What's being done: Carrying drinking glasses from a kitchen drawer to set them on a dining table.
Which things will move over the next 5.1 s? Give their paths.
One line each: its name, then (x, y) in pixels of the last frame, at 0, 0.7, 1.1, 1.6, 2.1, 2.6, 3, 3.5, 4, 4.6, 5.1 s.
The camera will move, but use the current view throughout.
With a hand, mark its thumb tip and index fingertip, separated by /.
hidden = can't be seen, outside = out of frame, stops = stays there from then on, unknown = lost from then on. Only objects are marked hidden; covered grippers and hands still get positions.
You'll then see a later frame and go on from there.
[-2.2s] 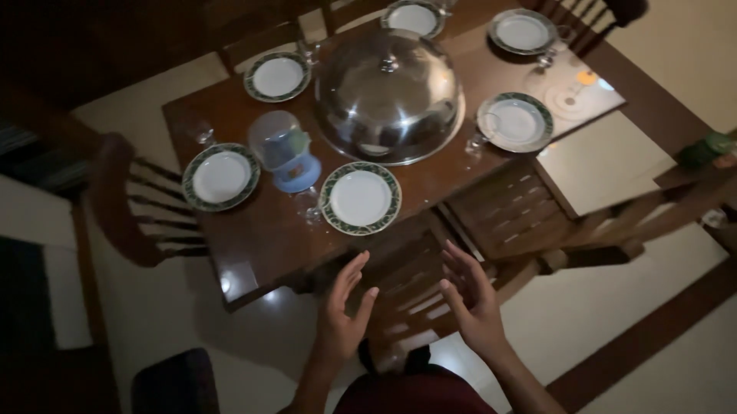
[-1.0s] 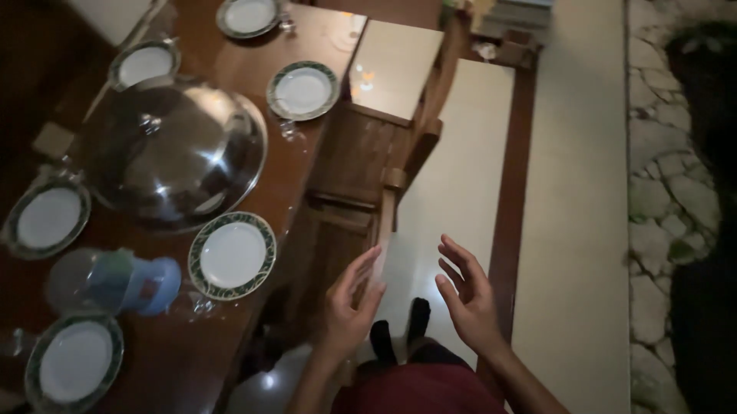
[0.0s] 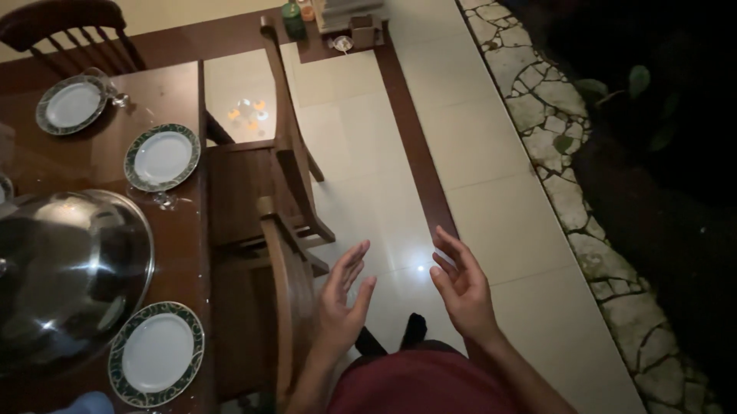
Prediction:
left hand: (373, 278)/(361, 244) (420, 224)/(403, 194) (403, 172)/(389, 147) (382, 91)/(373, 70) (385, 37)/(374, 21) outside outside outside outside outside outside
right hand: (434, 268)/(439, 234) (486, 217)/(490, 183) (470, 163)/(474, 132) (446, 87)/(452, 60) (441, 31)/(444, 6) outside outside outside outside outside outside

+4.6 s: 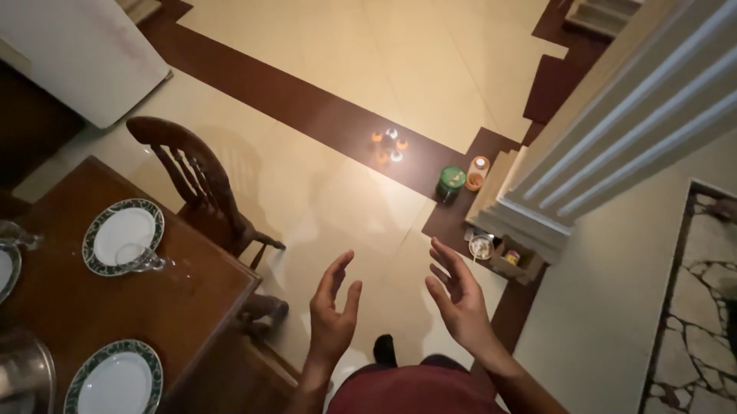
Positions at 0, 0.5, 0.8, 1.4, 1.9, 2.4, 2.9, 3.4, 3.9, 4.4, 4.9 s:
left hand: (358, 282)/(347, 254) (344, 180)/(335, 159) (335, 144)/(324, 125) (300, 94)/(289, 78) (283, 76)/(271, 65) (251, 78)/(235, 70) (183, 72)/(166, 66) (122, 57)/(107, 53) (112, 15)/(96, 10) outside outside
right hand: (428, 280)/(436, 243) (402, 178)/(408, 151) (391, 130)/(396, 106) (350, 82)/(351, 64) (323, 67)/(319, 51) (289, 52)/(280, 39) (223, 47)/(213, 35) (162, 32)/(154, 21) outside outside outside

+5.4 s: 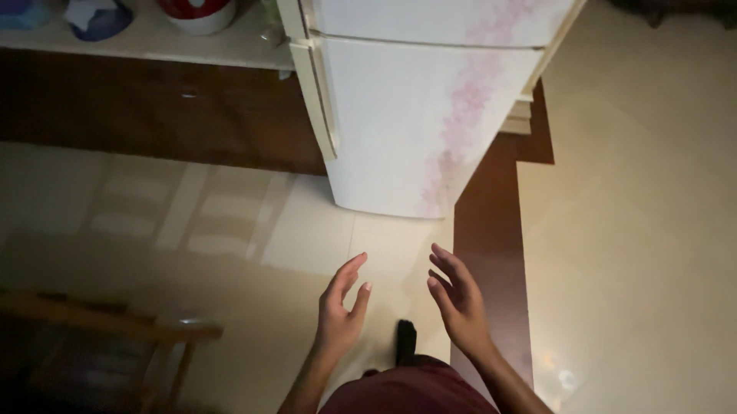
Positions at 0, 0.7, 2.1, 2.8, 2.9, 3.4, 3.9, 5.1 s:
left hand: (367, 285)/(363, 257) (338, 155)/(324, 139) (127, 119)/(104, 113) outside outside outside outside outside
right hand: (432, 283)/(438, 250) (396, 129)/(391, 109) (172, 80)/(156, 64) (36, 24)/(11, 10) (7, 16)/outside outside outside outside

